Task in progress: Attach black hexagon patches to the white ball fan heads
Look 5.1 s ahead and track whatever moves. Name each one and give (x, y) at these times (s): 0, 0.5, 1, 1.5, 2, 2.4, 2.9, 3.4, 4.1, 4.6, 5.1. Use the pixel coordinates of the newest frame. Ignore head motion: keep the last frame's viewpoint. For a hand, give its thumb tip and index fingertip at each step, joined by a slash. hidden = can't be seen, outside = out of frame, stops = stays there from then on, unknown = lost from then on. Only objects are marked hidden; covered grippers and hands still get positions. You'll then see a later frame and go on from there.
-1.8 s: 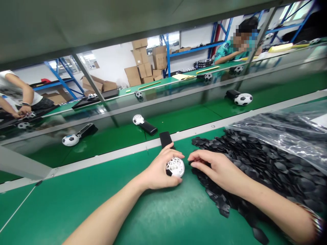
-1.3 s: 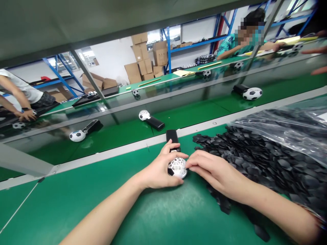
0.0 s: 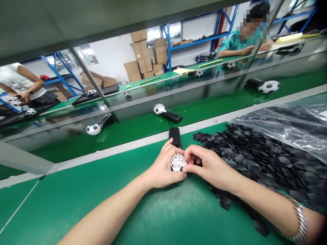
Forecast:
soccer ball fan with black handle: (177, 157) (179, 156) (179, 153) (179, 152) (180, 151) (181, 154) (180, 155) (180, 156) (165, 144) (128, 114) (147, 113)
soccer ball fan with black handle: (99, 126) (99, 126) (99, 126) (99, 126) (99, 126) (99, 126) (99, 126) (99, 126) (99, 126) (99, 126) (166, 92)
black hexagon patch: hidden hidden hidden hidden (187, 160) (186, 158) (184, 165) (182, 165) hidden hidden hidden
left hand: (186, 177)/(188, 159) (192, 182)/(185, 155) (183, 172)/(181, 150) (178, 170)/(181, 150) (175, 169)/(179, 150) (174, 172)/(184, 154) (181, 172)/(183, 154) (182, 170)/(185, 156) (162, 158)/(166, 144) (142, 118)/(134, 110) (154, 105)/(142, 99)
right hand: (184, 167)/(188, 165) (199, 161)/(197, 161) (195, 161)/(191, 161) (194, 163)/(190, 164) (191, 160)/(187, 161) (194, 159)/(187, 158) (189, 163)/(187, 166) (185, 162)/(184, 166) (188, 159)/(188, 158) (184, 169)/(189, 159) (188, 156)/(193, 158)

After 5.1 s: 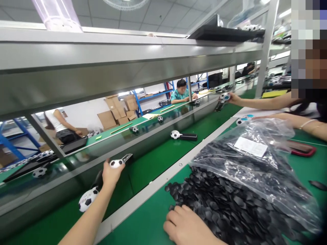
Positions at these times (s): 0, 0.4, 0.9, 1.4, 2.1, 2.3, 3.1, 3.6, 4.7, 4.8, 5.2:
soccer ball fan with black handle: (119, 163) hidden outside outside outside outside outside outside outside stops
black hexagon patch: hidden hidden hidden hidden (166, 234) (165, 242) outside outside outside stops
black hexagon patch: hidden hidden hidden hidden hidden hidden hidden hidden hidden (167, 233) (163, 239)
left hand: (122, 162)/(109, 158) (114, 219)/(121, 172) outside/(146, 202) outside/(148, 217) outside/(148, 216) outside/(148, 215) outside/(151, 219) outside/(153, 220) outside/(153, 220) stops
right hand: (166, 228)/(171, 231) (178, 222)/(174, 230) (176, 224)/(176, 231) (179, 223)/(172, 225) (168, 234)/(166, 239) (166, 242)/outside outside outside/(156, 229) (173, 227)/(171, 232) (170, 230)/(165, 234) (166, 239)/(167, 244)

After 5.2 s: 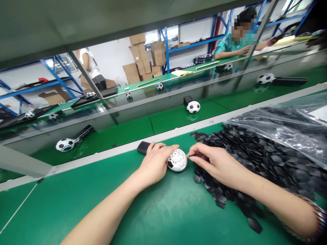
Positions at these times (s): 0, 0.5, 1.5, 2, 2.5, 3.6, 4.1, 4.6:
soccer ball fan with black handle: (172, 158) (172, 157) (172, 156) (171, 157) (172, 162) (159, 161) (166, 165) (168, 159)
black hexagon patch: (189, 157) (183, 167) (182, 164) (180, 166) (173, 172) hidden hidden hidden
black hexagon patch: hidden hidden hidden hidden hidden hidden (179, 134) (192, 157)
left hand: (161, 161)/(180, 147) (188, 175)/(179, 147) (186, 171)/(179, 148) (186, 172)/(180, 150) (183, 182)/(183, 156) (180, 173)/(171, 168) (186, 192)/(178, 162) (177, 177)/(175, 153)
right hand: (191, 157)/(191, 159) (186, 165)/(186, 169) (185, 162)/(188, 165) (184, 163)/(188, 165) (202, 158)/(199, 160) unknown

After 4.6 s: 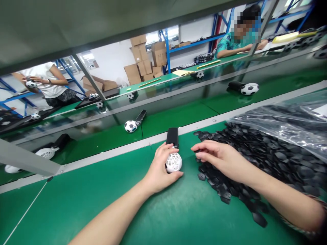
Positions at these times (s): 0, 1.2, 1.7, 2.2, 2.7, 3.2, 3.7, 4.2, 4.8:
soccer ball fan with black handle: (173, 157) (177, 159) (178, 159) (180, 158) (181, 158) (180, 158) (177, 153) stops
black hexagon patch: (197, 154) (183, 171) (183, 171) (183, 171) (183, 171) (183, 171) (174, 164) (170, 164) (170, 165)
left hand: (182, 174)/(180, 151) (191, 177)/(186, 155) (191, 178)/(187, 155) (187, 176)/(187, 154) (188, 176)/(188, 153) (185, 176)/(187, 153) (178, 170)/(179, 149) stops
right hand: (196, 153)/(192, 151) (186, 168)/(188, 169) (186, 169)/(184, 159) (185, 168)/(182, 157) (185, 167)/(183, 157) (185, 169)/(181, 158) (199, 153)/(197, 155) (204, 160)/(201, 159) (192, 160)/(187, 164)

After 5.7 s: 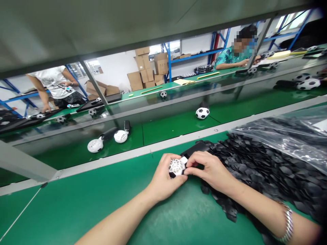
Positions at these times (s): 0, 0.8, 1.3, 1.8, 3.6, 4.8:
soccer ball fan with black handle: (181, 163) (162, 126) (245, 111) stops
soccer ball fan with black handle: (123, 133) (123, 133) (123, 133) (146, 126) (105, 163) (96, 172)
soccer ball fan with black handle: (100, 142) (100, 142) (100, 142) (100, 142) (100, 142) (166, 166)
left hand: (184, 177)/(181, 160) (166, 132)/(161, 125) (153, 143)/(143, 132) (151, 128)/(143, 123) (125, 160)/(115, 138) (167, 179)/(164, 153)

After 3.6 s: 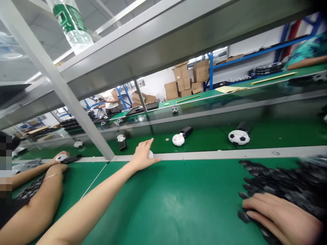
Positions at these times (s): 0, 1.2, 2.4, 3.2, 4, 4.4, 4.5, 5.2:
soccer ball fan with black handle: (148, 155) (141, 160) stops
soccer ball fan with black handle: (181, 137) (198, 173) (204, 184) (205, 184) (205, 184) (207, 184) (210, 192) (207, 184)
black hexagon patch: hidden (231, 192) (222, 188) (213, 194) (212, 195) (212, 194) (216, 203) (203, 189)
left hand: (161, 159)/(154, 139) (198, 187)/(197, 162) (208, 200)/(206, 167) (215, 200)/(210, 171) (217, 203)/(211, 172) (215, 202)/(213, 175) (213, 205)/(217, 177) (192, 182)/(217, 176)
right hand: (243, 209)/(241, 208) (237, 195)/(229, 191) (225, 188)/(221, 190) (216, 192)/(213, 179) (217, 193)/(216, 197) (217, 190)/(214, 180) (221, 184)/(218, 179) (238, 187)/(230, 185)

